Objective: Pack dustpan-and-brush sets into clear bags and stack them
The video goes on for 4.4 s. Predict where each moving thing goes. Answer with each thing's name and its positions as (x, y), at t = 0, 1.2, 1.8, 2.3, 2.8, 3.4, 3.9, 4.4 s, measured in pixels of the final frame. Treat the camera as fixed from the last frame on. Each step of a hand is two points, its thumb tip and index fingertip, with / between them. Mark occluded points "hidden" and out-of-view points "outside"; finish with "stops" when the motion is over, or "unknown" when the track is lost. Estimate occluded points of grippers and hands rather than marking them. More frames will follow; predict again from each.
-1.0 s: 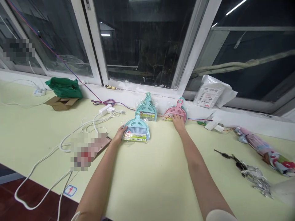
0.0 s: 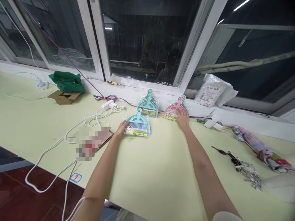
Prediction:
light blue dustpan: (138, 124) (138, 125) (158, 128) (170, 136) (174, 137) (175, 143) (182, 142) (169, 140)
light blue hand brush: (138, 122) (138, 123) (157, 126) (169, 133) (173, 135) (174, 141) (181, 140) (168, 138)
yellow-green label card: (136, 132) (136, 132) (160, 134) (174, 142) (179, 144) (182, 147) (188, 145) (201, 144)
clear plastic bag: (137, 126) (137, 126) (158, 131) (173, 140) (176, 142) (165, 143) (123, 121) (129, 129)
left hand: (131, 121)/(130, 121) (131, 121)/(130, 122) (150, 129)/(152, 127) (166, 139)/(158, 129) (170, 143)/(159, 130) (159, 134)/(161, 134) (123, 116)/(115, 113) (161, 134)/(160, 132)
right hand: (176, 116)/(177, 108) (177, 119)/(174, 113) (169, 143)/(165, 136) (181, 147)/(178, 146) (188, 145)/(187, 143) (183, 149)/(186, 146) (188, 147)/(192, 146) (202, 142)/(194, 146)

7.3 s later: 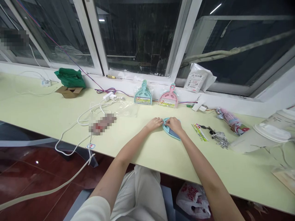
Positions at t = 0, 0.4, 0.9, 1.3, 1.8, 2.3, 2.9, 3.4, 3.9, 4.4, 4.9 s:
light blue dustpan: (172, 129) (169, 126) (160, 118) (158, 118) (160, 118) (162, 117) (163, 119) (160, 122) (162, 122) stops
light blue hand brush: (172, 130) (168, 126) (159, 118) (158, 118) (159, 117) (160, 116) (162, 118) (158, 121) (160, 120) (161, 119) (162, 118)
yellow-green label card: (200, 132) (200, 132) (196, 127) (182, 130) (167, 119) (165, 120) (167, 123) (164, 125) (167, 124) stops
clear plastic bag: (127, 110) (127, 110) (127, 110) (127, 110) (127, 110) (127, 110) (129, 110) (139, 113) (139, 111) (150, 114) (150, 112)
left hand: (161, 124)/(162, 124) (158, 121)/(159, 114) (156, 119)/(154, 116) (155, 118)/(154, 115) (158, 117)/(157, 116) (161, 122)/(158, 115) (134, 114)/(135, 112) (143, 118)/(143, 118) (143, 114)/(144, 114) (157, 119)/(157, 119) (158, 116)/(158, 113)
right hand: (166, 124)/(167, 124) (164, 123)/(164, 121) (195, 130)/(197, 125) (183, 130)/(180, 126) (169, 119)/(169, 114) (168, 119)/(175, 115) (168, 124)/(169, 121) stops

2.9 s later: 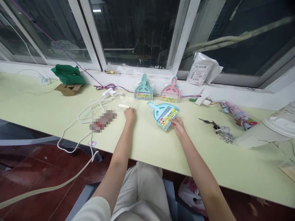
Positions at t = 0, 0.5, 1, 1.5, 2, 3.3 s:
clear plastic bag: (129, 106) (139, 108) (139, 107) (151, 109) (150, 108) (147, 106)
left hand: (134, 110)/(135, 108) (143, 114)/(144, 114) (143, 110)/(145, 109) (157, 114)/(158, 114) (159, 112)/(158, 109) (151, 108)/(150, 104)

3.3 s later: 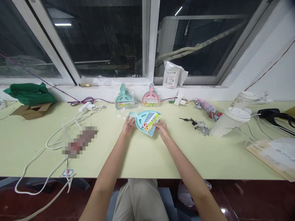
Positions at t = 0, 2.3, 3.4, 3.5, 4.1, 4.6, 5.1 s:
light blue dustpan: (147, 122) (147, 118) (143, 118) (144, 119) (150, 120) (157, 114) (155, 110)
light blue hand brush: (145, 120) (146, 116) (142, 117) (143, 118) (149, 118) (157, 112) (155, 109)
yellow-green label card: (152, 122) (149, 123) (144, 121) (145, 122) (151, 125) (156, 120) (154, 116)
clear plastic bag: (129, 117) (146, 119) (144, 122) (145, 123) (150, 122) (156, 116) (154, 112)
left hand: (133, 118)/(132, 113) (133, 116)/(143, 115) (138, 122)/(139, 120) (138, 123)/(140, 121) (146, 125)/(146, 120) (153, 132)/(152, 123) (145, 116)/(141, 109)
right hand: (153, 123)/(155, 121) (150, 123)/(152, 122) (157, 129)/(154, 121) (156, 125)/(154, 123) (159, 123)/(160, 118) (164, 120)/(165, 118) (161, 117)/(165, 115)

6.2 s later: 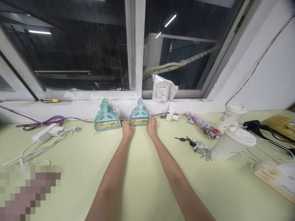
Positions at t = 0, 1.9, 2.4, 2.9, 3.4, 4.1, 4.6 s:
light blue dustpan: (106, 117) (127, 133) (140, 145) (150, 144) (145, 147) stops
light blue hand brush: (106, 116) (125, 131) (138, 143) (149, 142) (143, 145) stops
yellow-green label card: (107, 125) (132, 140) (145, 152) (154, 152) (150, 152) stops
clear plastic bag: (106, 118) (128, 137) (140, 148) (150, 149) (144, 150) stops
bagged light blue dustpan set: hidden (102, 129) (102, 129) (105, 132) (107, 118) stops
left hand: (133, 125)/(128, 119) (123, 146)/(120, 141) (143, 164)/(133, 148) (111, 148)/(109, 141) (108, 128)/(107, 126) (109, 127)/(110, 116) (111, 128)/(109, 124)
right hand: (147, 122)/(151, 114) (141, 158)/(136, 152) (151, 155)/(154, 152) (156, 155)/(159, 148) (152, 151)/(153, 146) stops

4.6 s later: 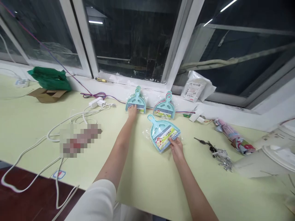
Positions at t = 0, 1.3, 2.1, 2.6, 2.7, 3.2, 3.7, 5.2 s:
light blue dustpan: (163, 133) (163, 134) (159, 140) (159, 142) (161, 141) (165, 137) (148, 133) (144, 133)
light blue hand brush: (162, 131) (162, 133) (157, 139) (156, 140) (159, 139) (164, 135) (147, 132) (163, 148)
yellow-green label card: (166, 139) (167, 139) (163, 144) (163, 145) (165, 143) (169, 141) (187, 142) (191, 159)
clear plastic bag: (162, 135) (161, 135) (154, 143) (146, 145) (143, 140) (113, 127) stops
left hand: (137, 110)/(136, 107) (151, 120)/(150, 114) (149, 136)/(144, 130) (147, 145)/(144, 133) (142, 136)/(136, 126) unknown
right hand: (169, 137)/(171, 135) (170, 137)/(171, 134) (166, 144)/(168, 138) (165, 144)/(167, 139) (168, 144)/(170, 139) (169, 141)/(173, 138) (186, 141)/(190, 138) (164, 143)/(167, 143)

